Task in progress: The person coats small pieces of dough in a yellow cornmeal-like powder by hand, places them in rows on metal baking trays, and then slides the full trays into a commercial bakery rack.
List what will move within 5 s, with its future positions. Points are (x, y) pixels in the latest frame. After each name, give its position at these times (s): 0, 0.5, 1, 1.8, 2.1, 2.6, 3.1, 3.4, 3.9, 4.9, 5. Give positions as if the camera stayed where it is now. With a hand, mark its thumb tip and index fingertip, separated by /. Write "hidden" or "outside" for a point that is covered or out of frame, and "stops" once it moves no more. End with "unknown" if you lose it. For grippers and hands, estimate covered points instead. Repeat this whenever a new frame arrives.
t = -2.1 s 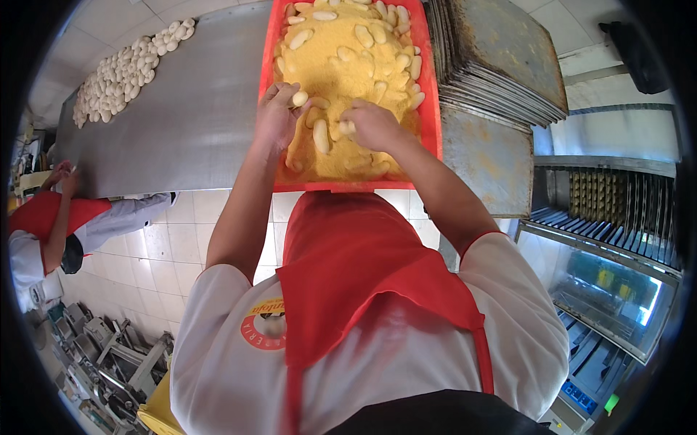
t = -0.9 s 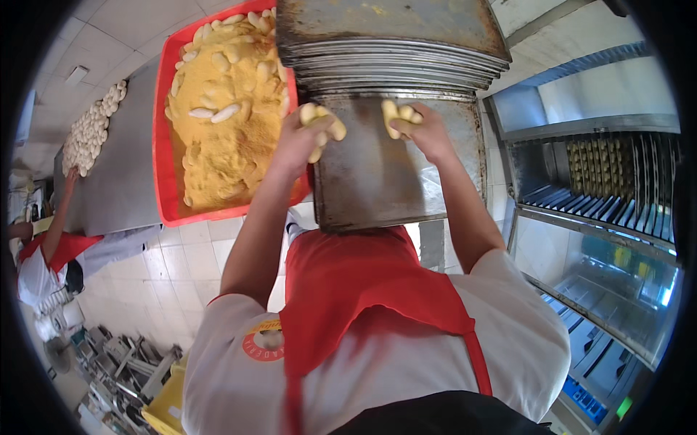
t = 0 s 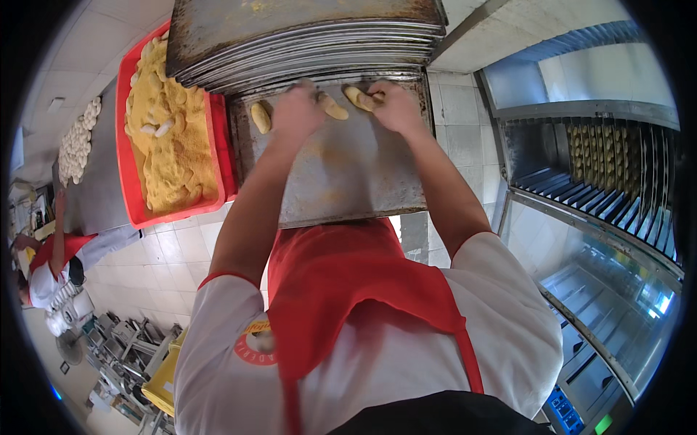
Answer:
handful of dough pieces: (300, 107) (264, 117) (269, 113) stops
handful of dough pieces: hidden hidden hidden (146, 145) (152, 166) (138, 180) (158, 190) (273, 163) (315, 148) stops
handful of dough pieces: hidden hidden hidden (168, 124) (182, 149) (198, 150) (235, 140) (310, 141) (378, 132) (377, 141) (372, 140)
left hand: (318, 101)/(307, 91) (265, 115)/(252, 116) (154, 183)/(152, 175) (159, 151)/(159, 139) (163, 166)/(164, 155) (148, 174)/(152, 162) (169, 174)/(175, 164) (282, 150)/(272, 140) (337, 146)/(342, 132) (155, 177)/(169, 167) (142, 186)/(153, 176)
right hand: (367, 101)/(372, 91) (365, 100)/(368, 90) (268, 115)/(265, 108) (171, 141)/(172, 118) (185, 153)/(192, 135) (192, 165)/(207, 144) (228, 143)/(240, 126) (309, 146)/(321, 126) (370, 141)/(378, 122) (366, 147)/(374, 135) (345, 152)/(351, 138)

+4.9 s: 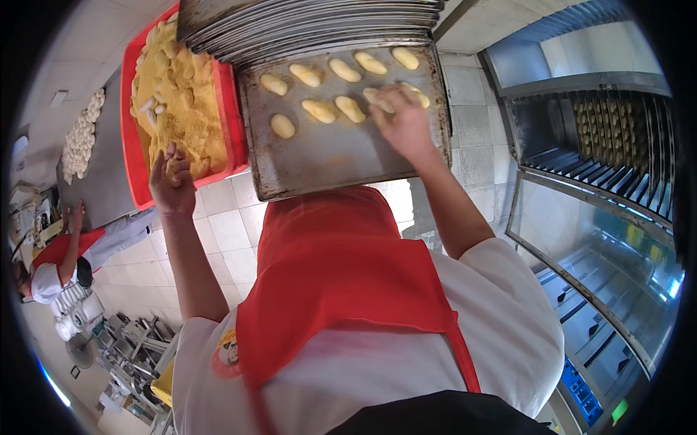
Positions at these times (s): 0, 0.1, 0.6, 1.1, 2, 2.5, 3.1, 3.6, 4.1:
handful of dough pieces: hidden hidden hidden hidden (164, 119) (161, 131) (247, 168) (316, 161) (344, 142)
handful of dough pieces: hidden hidden hidden hidden (168, 82) (218, 108) (305, 119) (395, 139) (394, 139)
left hand: (159, 153)/(173, 142) (147, 166)/(158, 155) (163, 173)/(159, 163) (148, 116)/(150, 112) (154, 119)/(153, 117) (143, 136)/(147, 128) (229, 170)/(230, 162) (316, 162)/(314, 152) (364, 145)/(354, 131)
right hand: (372, 108)/(379, 96) (351, 116)/(355, 101) (222, 156)/(223, 129) (155, 84)/(170, 47) (165, 89)/(167, 76) (198, 130)/(212, 115) (277, 123)/(290, 109) (380, 150)/(382, 134) (394, 143)/(403, 138)

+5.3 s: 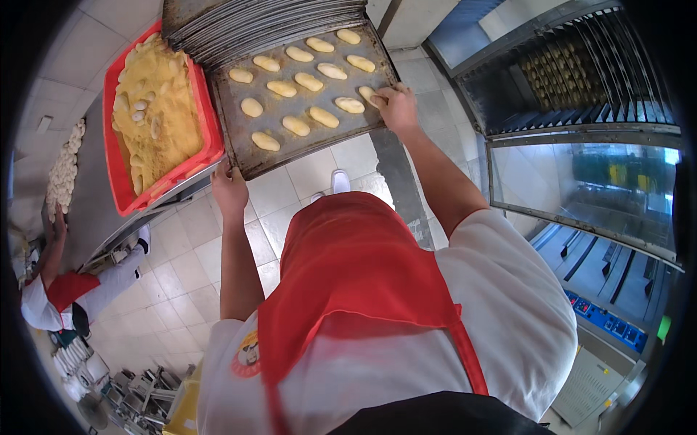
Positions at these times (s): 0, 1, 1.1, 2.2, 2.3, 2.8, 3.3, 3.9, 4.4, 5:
metal baking tray: (305, 94) (343, 103) (357, 102) (477, 102) (480, 100) (491, 85) (512, 71) hidden hidden hidden
left hand: (235, 169)/(228, 160) (287, 208)/(275, 174) (300, 209)/(287, 174) (420, 98)/(425, 91) (423, 92)/(428, 85) (447, 64)/(446, 57) (406, 124)/(396, 121) (395, 316)/(381, 317) (283, 319)/(259, 335) (111, 219)/(101, 224)
right hand: (374, 100)/(378, 92) (438, 107)/(431, 105) (449, 110)/(442, 107) (470, 137)/(468, 136) (470, 134)/(468, 134) (478, 112)/(476, 110) (499, 86)/(498, 83) (463, 143)/(457, 131) (373, 51)/(367, 36) (122, 187)/(143, 175)

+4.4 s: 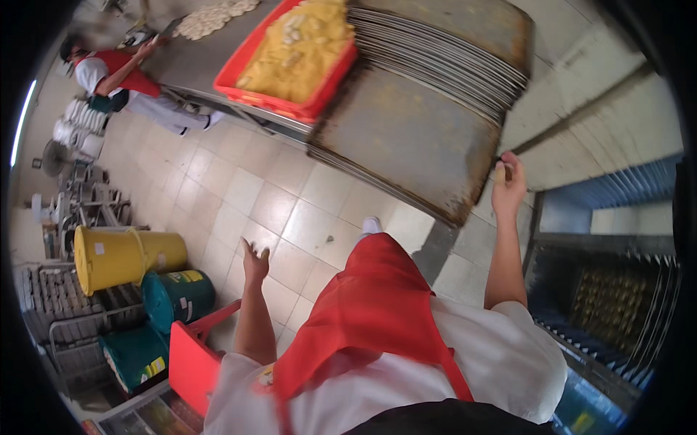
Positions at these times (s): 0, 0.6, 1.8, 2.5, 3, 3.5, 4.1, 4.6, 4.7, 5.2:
handful of dough pieces: hidden hidden (297, 44) (280, 52) (280, 46) (326, 73) (397, 89) (438, 114) (442, 112) (408, 88)
handful of dough pieces: hidden hidden hidden (307, 45) (312, 44) (381, 84) (443, 106) (470, 114) (470, 119) (474, 121)
left hand: (264, 248)/(238, 236) (265, 71)/(254, 65) (293, 43)/(297, 37) (276, 45)/(279, 46) (274, 41)/(278, 40) (326, 62)/(333, 59) (405, 79)/(408, 81) (447, 113)/(448, 106) (450, 108)/(450, 101) (262, 53)/(263, 54)
right hand: (496, 162)/(501, 150) (298, 67)/(312, 79) (298, 44)/(302, 38) (307, 49)/(315, 46) (313, 47)/(318, 37) (381, 71)/(383, 76) (435, 97)/(441, 101) (462, 113)/(473, 111) (462, 116)/(474, 112) (424, 85)/(434, 80)

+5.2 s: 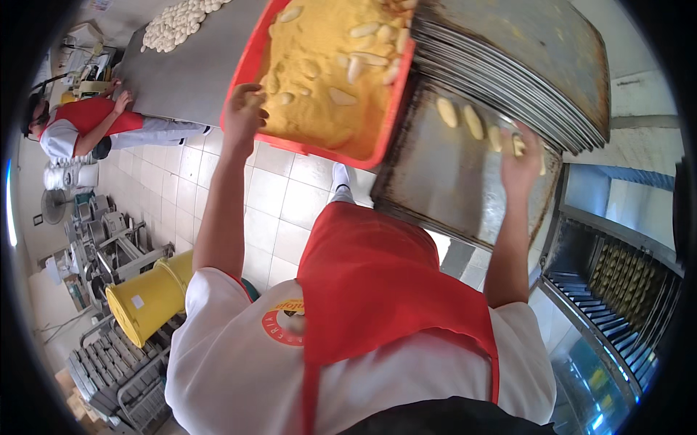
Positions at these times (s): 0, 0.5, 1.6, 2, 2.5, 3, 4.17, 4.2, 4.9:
handful of dough pieces: hidden (269, 85) (281, 104) (425, 145) (463, 153) (477, 162) (470, 160) stops
handful of dough pieces: hidden hidden (340, 117) (492, 159) (520, 176) (532, 184) (527, 187) stops
left hand: (268, 93)/(268, 90) (274, 84)/(273, 80) (271, 88)/(284, 85) (430, 141)/(428, 130) (475, 153)/(470, 145) (493, 167)/(481, 145) (293, 71)/(291, 61) (298, 64)/(297, 54) (332, 38)/(331, 31)
right hand: (499, 131)/(509, 122) (349, 134)/(351, 124) (340, 127)/(352, 111) (475, 164)/(485, 151) (510, 179)/(516, 170) (526, 188)/(535, 181) (349, 62)/(361, 67) (351, 53)/(364, 56) (338, 39)/(361, 41)

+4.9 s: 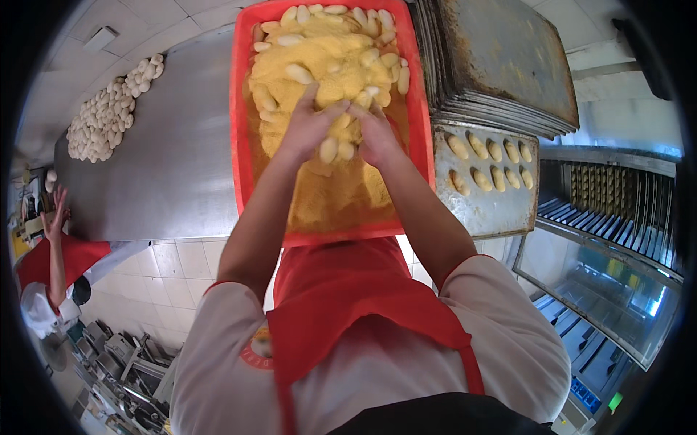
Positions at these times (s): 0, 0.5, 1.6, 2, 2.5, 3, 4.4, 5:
handful of dough pieces: hidden (292, 137) (284, 186) (361, 191) (446, 214) (484, 207) (474, 206) (474, 206)
handful of dough pieces: hidden (389, 147) (374, 138) (394, 185) (479, 208) (509, 205) (520, 205) (520, 205)
left hand: (344, 104)/(323, 88) (301, 144)/(300, 119) (285, 178)/(289, 168) (370, 185)/(365, 167) (453, 214)/(442, 203) (493, 208)/(484, 195) (447, 230)/(443, 213) (433, 219)/(420, 203)
right hand: (350, 103)/(358, 94) (383, 151)/(393, 139) (374, 146)/(385, 128) (393, 187)/(389, 168) (479, 212)/(479, 196) (505, 208)/(506, 194) (477, 218)/(479, 210) (529, 215)/(527, 212)

